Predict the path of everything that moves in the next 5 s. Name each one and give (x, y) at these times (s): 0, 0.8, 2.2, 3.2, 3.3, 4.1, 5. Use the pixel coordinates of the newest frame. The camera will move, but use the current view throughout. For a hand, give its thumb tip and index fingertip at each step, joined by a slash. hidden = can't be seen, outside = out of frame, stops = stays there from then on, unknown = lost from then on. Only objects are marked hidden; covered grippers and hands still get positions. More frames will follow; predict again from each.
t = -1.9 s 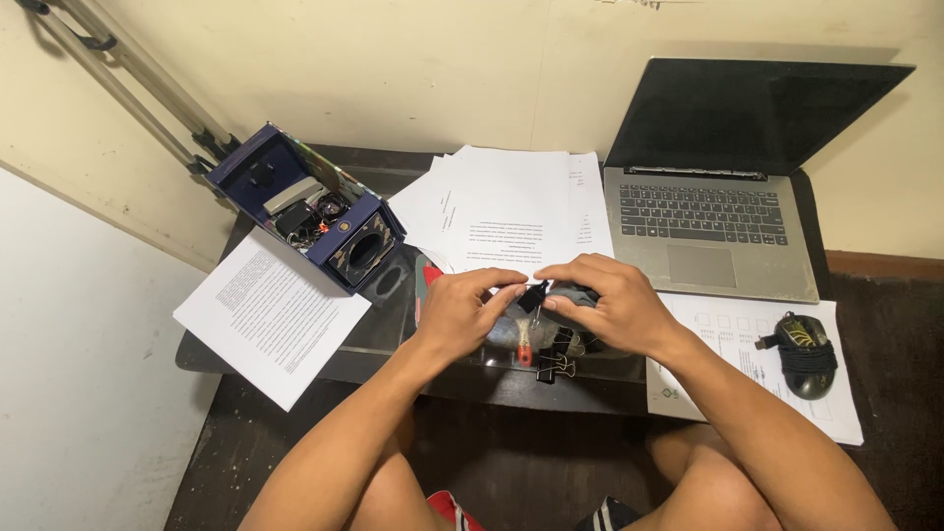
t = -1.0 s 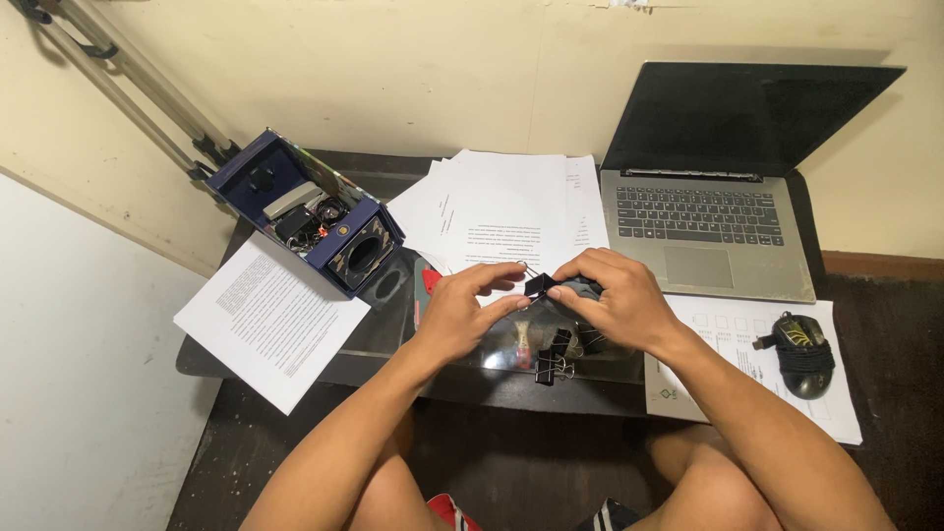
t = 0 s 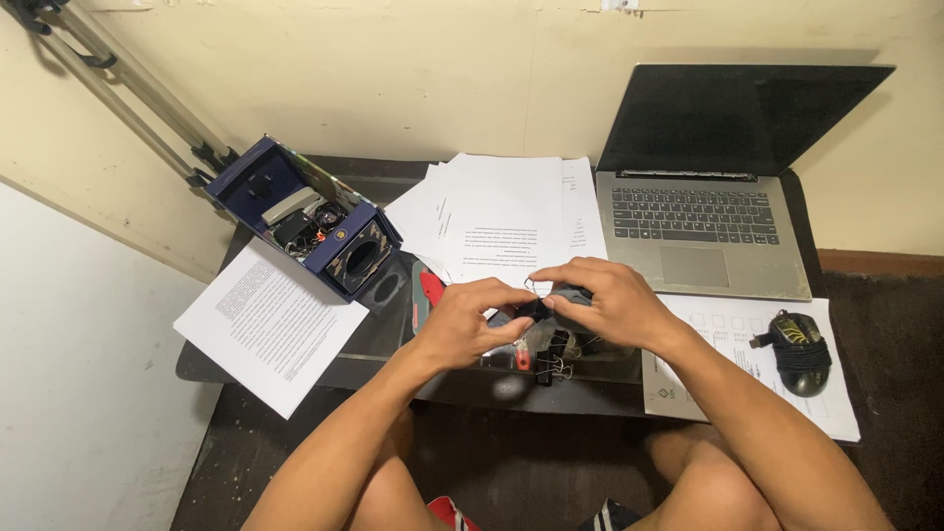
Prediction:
black binder clip: (535, 308) (527, 300) (512, 293) (403, 233) (374, 241) (296, 245) hidden
folded gray cloth: (571, 296) (569, 294) (564, 304) (578, 299) (577, 301) (574, 301) (593, 285)
left hand: (529, 320)/(535, 297) (524, 312)/(527, 290) (520, 304)/(512, 282) (419, 242)/(416, 235) (395, 238)/(388, 230) (306, 249)/(274, 238) (507, 306)/(502, 268)
right hand: (548, 299)/(533, 278) (551, 292)/(547, 284) (540, 315)/(537, 297) (556, 296)/(552, 294) (556, 299)/(552, 294) (553, 298)/(549, 288) (580, 264)/(581, 252)

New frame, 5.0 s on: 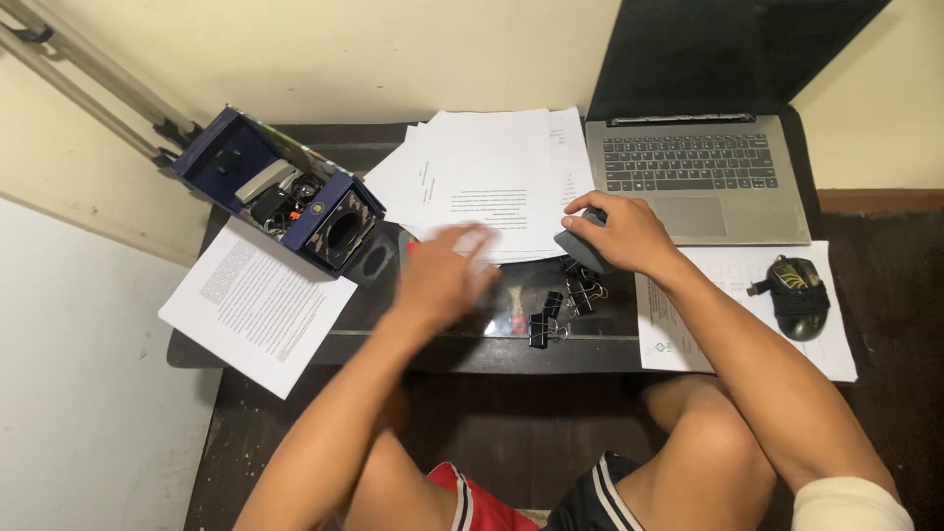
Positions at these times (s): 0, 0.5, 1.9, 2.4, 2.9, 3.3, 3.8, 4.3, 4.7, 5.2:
black binder clip: hidden hidden (527, 249) (517, 243) (491, 223) (526, 249) (533, 228) (532, 241) (511, 241) (511, 233)
folded gray cloth: (581, 243) (597, 253) (573, 260) (568, 242) (560, 256) (554, 254) (560, 242) (555, 253) (546, 269) (548, 264)
left hand: (493, 270)/(487, 231) (519, 320)/(535, 311) (527, 269)/(527, 227) (518, 263)/(508, 235) (493, 246)/(484, 215) (515, 254)/(521, 230) (519, 251)/(524, 239) (510, 259)/(518, 246) (504, 253)/(507, 254) (525, 265)/(518, 256)
right hand: (567, 222)/(568, 209) (576, 264)/(582, 257) (548, 231)/(542, 227) (545, 241)/(540, 231) (534, 264)/(533, 260) (534, 260)/(524, 238) (537, 245)/(545, 227) (535, 260)/(534, 236) (526, 245)/(521, 226) (535, 219)/(533, 226)

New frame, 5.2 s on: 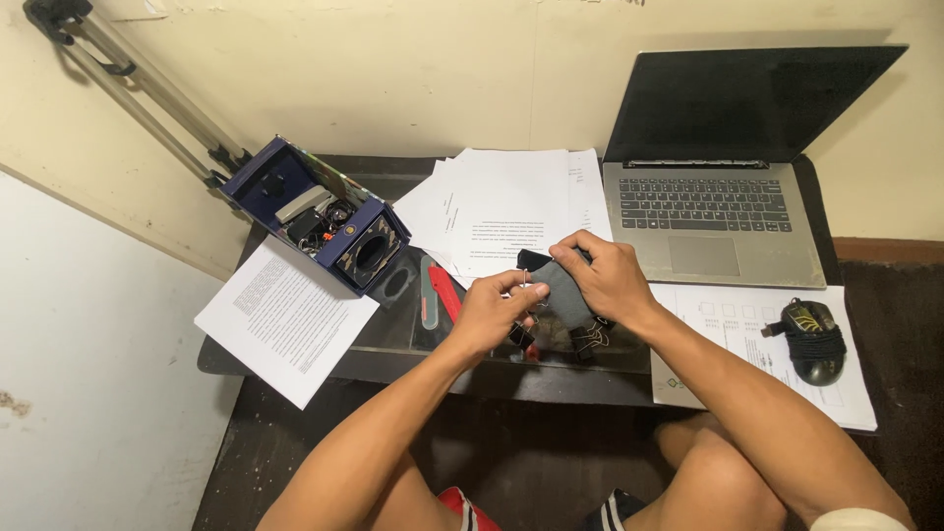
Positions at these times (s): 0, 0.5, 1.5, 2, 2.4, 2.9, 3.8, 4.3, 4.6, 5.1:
black binder clip: (531, 261) (518, 244) (524, 258) (522, 260) (537, 286) (528, 274) (532, 277) (527, 263) (533, 284) (528, 273)
folded gray cloth: (565, 292) (553, 266) (562, 268) stops
left hand: (542, 292)/(537, 284) (528, 270)/(527, 263) (518, 270)/(526, 286) (515, 266)/(521, 285) (534, 287)/(534, 305) (526, 277)/(531, 299) (531, 283)/(531, 300) (522, 277)/(525, 298) (529, 289)/(527, 306) (522, 280)/(526, 302)
right hand: (553, 249)/(552, 255) (536, 291)/(554, 206) (544, 271)/(561, 251) (544, 266)/(566, 246) (541, 267)/(560, 246) (542, 269)/(558, 247) (546, 271)/(561, 250) (542, 276)/(556, 256) (546, 273)/(560, 252) (545, 271)/(562, 249)

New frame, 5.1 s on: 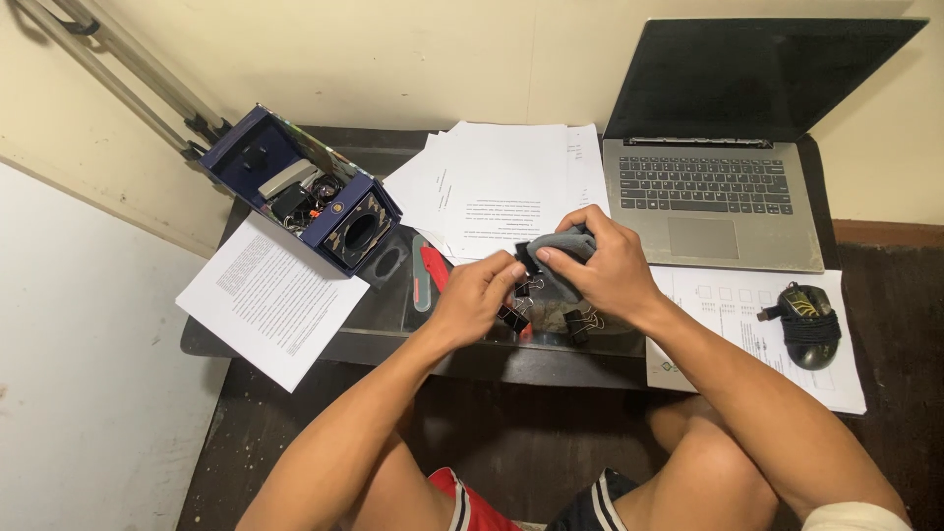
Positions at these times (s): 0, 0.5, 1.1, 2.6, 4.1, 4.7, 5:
left hand: (519, 263)/(522, 286) (512, 262)/(511, 285) (510, 262)/(513, 271) (512, 264)/(529, 263) (523, 272)/(532, 275) (514, 265)/(522, 268) (521, 269)/(529, 272)
right hand: (543, 254)/(561, 232) (546, 257)/(561, 233) (538, 264)/(550, 239) (542, 266)/(554, 243) stops

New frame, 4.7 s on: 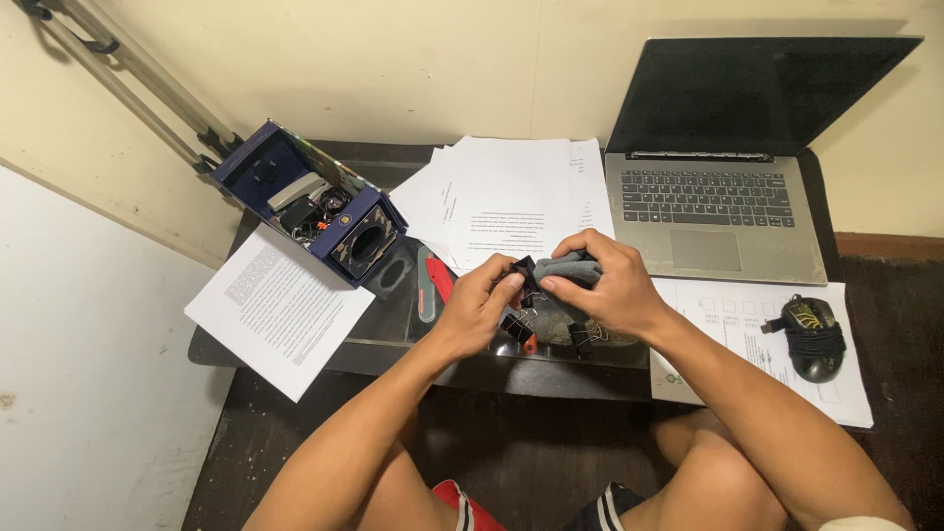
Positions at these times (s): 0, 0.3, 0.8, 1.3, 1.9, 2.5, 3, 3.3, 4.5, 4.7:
folded gray cloth: (566, 271) (569, 273) (568, 275) (563, 278) (568, 274) (581, 258) (568, 249) (552, 262) (556, 250) (547, 259)
left hand: (517, 275)/(526, 278) (525, 280)/(533, 283) (519, 272)/(528, 278) (521, 279)/(528, 285) (523, 273)/(531, 278) (507, 265)/(502, 257) (500, 271)/(507, 269) (499, 269)/(503, 261) (506, 284)/(512, 278) (505, 282)/(511, 278)
right hand: (546, 281)/(557, 254) (549, 283)/(560, 255) (547, 287)/(557, 260) (543, 287)/(552, 261) (548, 277)/(557, 251) (567, 261)/(575, 228) (563, 256)/(564, 237) (542, 284)/(546, 271) (554, 278)/(545, 278) (547, 290)/(536, 290)

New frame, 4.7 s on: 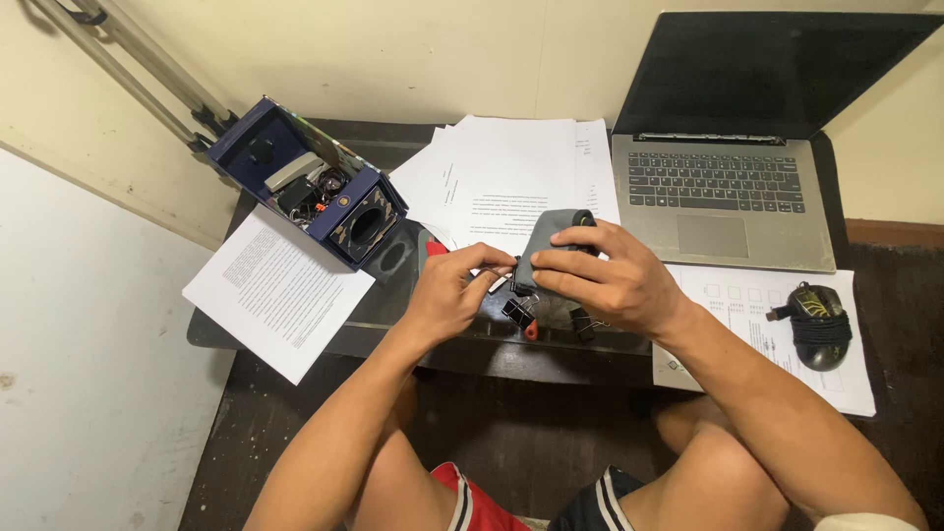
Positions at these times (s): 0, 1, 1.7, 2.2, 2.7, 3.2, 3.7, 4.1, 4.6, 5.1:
black binder clip: (519, 271) (519, 272) (520, 275) (518, 272) (523, 273) (525, 272) (521, 258) (519, 251) (516, 243) (527, 251)
folded gray cloth: (552, 245) (553, 241) (553, 236) (553, 243) (556, 243) (562, 235) (582, 232) (563, 253) (565, 253) (562, 243)
left hand: (508, 268)/(513, 264) (501, 268)/(510, 265) (504, 271)/(513, 269) (505, 267)/(512, 262) (503, 267)/(517, 262) (502, 268)/(518, 263) (491, 254)/(508, 245) (488, 250)/(505, 240) (496, 255)/(501, 231) (511, 266)/(516, 245)
right hand: (551, 277)/(540, 277) (541, 271)/(529, 262) (542, 271)/(534, 260) (542, 276)/(533, 269) (556, 273)/(540, 267) (558, 266)/(543, 264) (580, 243)/(564, 231) (548, 278)/(540, 253) (554, 269)/(551, 238) (567, 258)/(542, 241)

